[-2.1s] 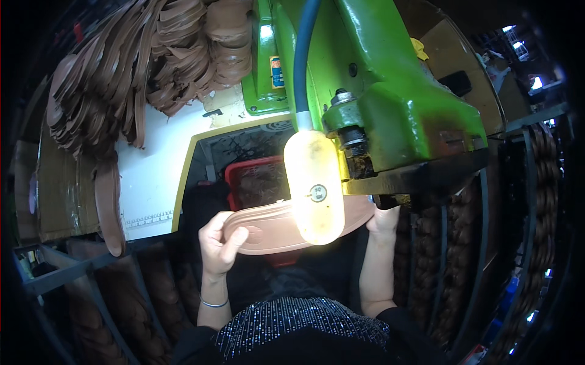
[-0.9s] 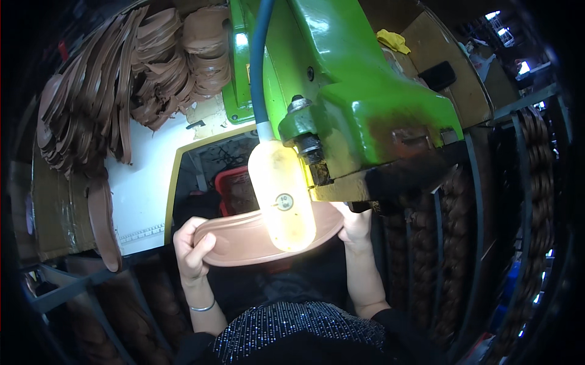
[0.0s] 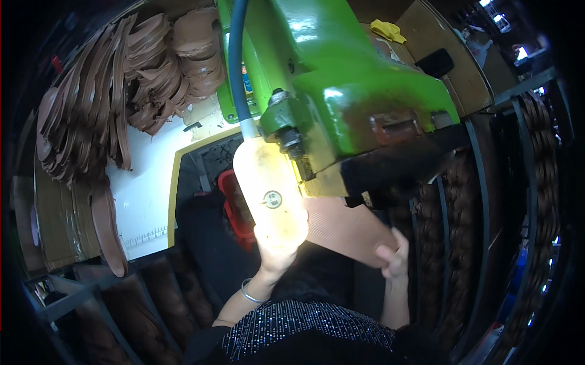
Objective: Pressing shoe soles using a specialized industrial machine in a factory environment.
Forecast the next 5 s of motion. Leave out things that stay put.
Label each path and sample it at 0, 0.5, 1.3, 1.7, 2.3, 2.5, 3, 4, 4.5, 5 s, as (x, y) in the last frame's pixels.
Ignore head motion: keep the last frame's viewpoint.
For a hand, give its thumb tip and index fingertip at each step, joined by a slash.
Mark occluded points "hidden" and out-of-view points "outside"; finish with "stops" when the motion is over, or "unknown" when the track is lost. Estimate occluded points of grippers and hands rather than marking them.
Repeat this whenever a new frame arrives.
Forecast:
brown shoe sole: (336, 228) (334, 211) (342, 212) (331, 217) (266, 233) (302, 229) (323, 217) (311, 241) (317, 232) (343, 214)
left hand: (304, 216)/(295, 196) (294, 216)/(291, 198) (307, 210)/(300, 192) (276, 211)/(273, 208) (230, 227)/(220, 221) (276, 222)/(260, 217) (269, 204)/(256, 208) (306, 229)/(296, 213) (305, 232)/(297, 216) (298, 239)/(300, 227)
right hand: (379, 250)/(379, 232) (399, 187)/(398, 172) (408, 193)/(410, 178) (398, 183)/(396, 173) (325, 201)/(328, 179) (369, 192)/(376, 170) (379, 178)/(379, 164) (303, 208)/(312, 190) (316, 211)/(318, 186) (383, 196)/(382, 178)

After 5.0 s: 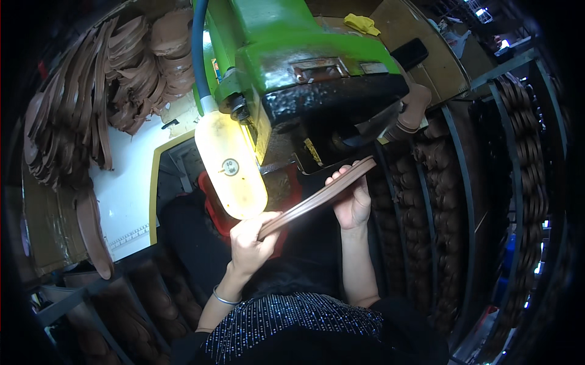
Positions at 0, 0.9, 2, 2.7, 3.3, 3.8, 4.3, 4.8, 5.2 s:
brown shoe sole: (317, 198) (393, 128) (308, 40) hidden hidden hidden hidden hidden hidden
brown shoe sole: (90, 230) (91, 211) (170, 236) (305, 218) (313, 197) (254, 216) (286, 218) (332, 197) (291, 196)
left hand: (275, 227)/(276, 214) (106, 228)/(94, 224) (126, 269)/(110, 249) (299, 187)/(294, 175) (266, 202)/(260, 187) (213, 240)/(211, 224) (274, 190)/(272, 175) (287, 199)/(280, 180) (250, 202)/(251, 188)
right hand: (357, 179)/(355, 162) (417, 179)/(414, 167) (335, 64)/(335, 63) (294, 262)/(290, 237) (378, 188)/(381, 174) (326, 179)/(325, 148) (285, 203)/(295, 172) (387, 189)/(385, 182) (361, 139)/(358, 131)

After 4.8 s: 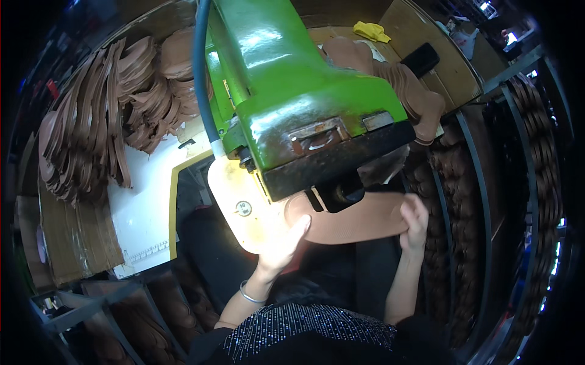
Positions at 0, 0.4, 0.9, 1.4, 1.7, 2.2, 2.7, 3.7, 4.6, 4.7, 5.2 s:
brown shoe sole: (347, 220) (310, 220) (243, 244) (299, 231) (323, 207) (259, 240) (294, 241) hidden hidden hidden hidden
double stack of brown soles: (418, 99) (418, 99) (418, 99) (418, 99) (418, 99) (418, 99) (418, 99) (414, 106) (477, 177) (494, 168) (484, 136)
left hand: (304, 219)/(297, 201) (268, 222)/(269, 209) (199, 252)/(195, 250) (272, 249)/(265, 242) (284, 212)/(279, 202) (215, 236)/(204, 236) (293, 265)/(285, 259) (393, 80)/(392, 88) (467, 160)/(453, 136) (486, 140)/(474, 130) (485, 111)/(478, 113)
right hand: (404, 206)/(401, 198) (377, 158)/(373, 150) (299, 202)/(302, 182) (323, 202)/(330, 181) (385, 163)/(381, 157) (305, 208)/(313, 194) (282, 208)/(310, 184) (441, 116)/(433, 126) (485, 217)/(474, 197) (509, 198)/(494, 184) (512, 150)/(497, 140)

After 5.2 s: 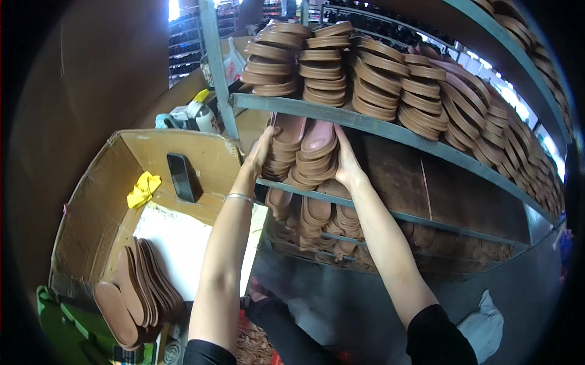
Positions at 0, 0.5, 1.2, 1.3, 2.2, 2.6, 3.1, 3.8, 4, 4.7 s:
double stack of brown soles: (302, 151) (293, 162) stops
double stack of brown soles: (137, 294) (137, 294) (151, 298) (180, 308) (401, 201) (369, 169) hidden hidden hidden hidden
left hand: (273, 130)/(277, 135) (142, 357)/(128, 343) (134, 326)/(144, 308) (158, 336)/(164, 311) (371, 175)/(374, 179) (331, 192)/(332, 182) outside unknown
right hand: (338, 124)/(319, 130) (271, 212)/(270, 200) (183, 291)/(189, 272) (219, 316)/(225, 281) (435, 214)/(415, 206) (404, 164)/(392, 164) (328, 195)/(332, 185) (246, 364)/(242, 361) outside outside

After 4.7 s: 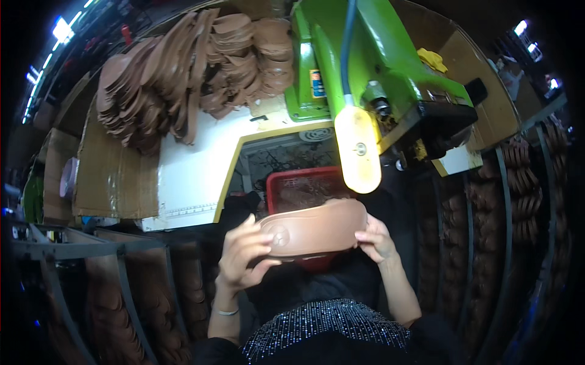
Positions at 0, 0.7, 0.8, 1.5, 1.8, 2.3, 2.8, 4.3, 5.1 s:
brown shoe sole: (313, 230) (369, 228) (381, 222) (347, 209) (394, 209) (371, 205) (378, 205) (370, 229) (348, 213)
left hand: (280, 259)/(268, 247) (354, 203)/(352, 197) (358, 202)/(356, 196) (317, 210)/(312, 197) (370, 201)/(369, 198) (326, 199)/(322, 188) (340, 211)/(328, 204) (361, 202)/(360, 191) (311, 208)/(306, 194)
right hand: (358, 234)/(349, 214) (389, 262)/(390, 245) (414, 238)/(415, 224) (435, 181)/(425, 166) (447, 198)/(448, 181) (431, 177)/(428, 157) (435, 170)/(428, 153) (358, 256)/(364, 225) (409, 186)/(410, 169)

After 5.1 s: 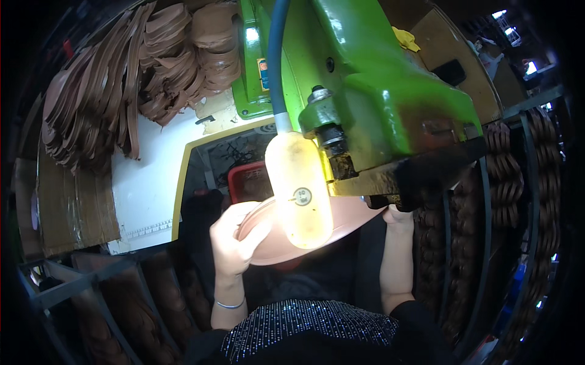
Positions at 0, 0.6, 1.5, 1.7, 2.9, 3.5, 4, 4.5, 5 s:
brown shoe sole: (309, 226) (313, 245) (408, 92) (383, 78) hidden hidden hidden hidden hidden
brown shoe sole: (166, 19) (166, 19) (166, 19) (181, 11) (330, 238) (338, 216) (270, 238) (332, 237) (351, 224)
left hand: (268, 224)/(260, 207) (306, 276)/(304, 258) (180, 29)/(145, 26) (200, 12)/(176, 12) (335, 210)/(332, 201) (297, 222)/(293, 201) (231, 253)/(229, 237) (324, 207)/(320, 193) (306, 220)/(296, 198)
right hand: (380, 186)/(380, 165) (312, 203)/(321, 172) (437, 121)/(454, 116) (380, 102)/(394, 99) (334, 273)/(335, 248) (404, 166)/(400, 147) (328, 204)/(330, 175) (331, 248)/(342, 210) (408, 213)/(407, 197)

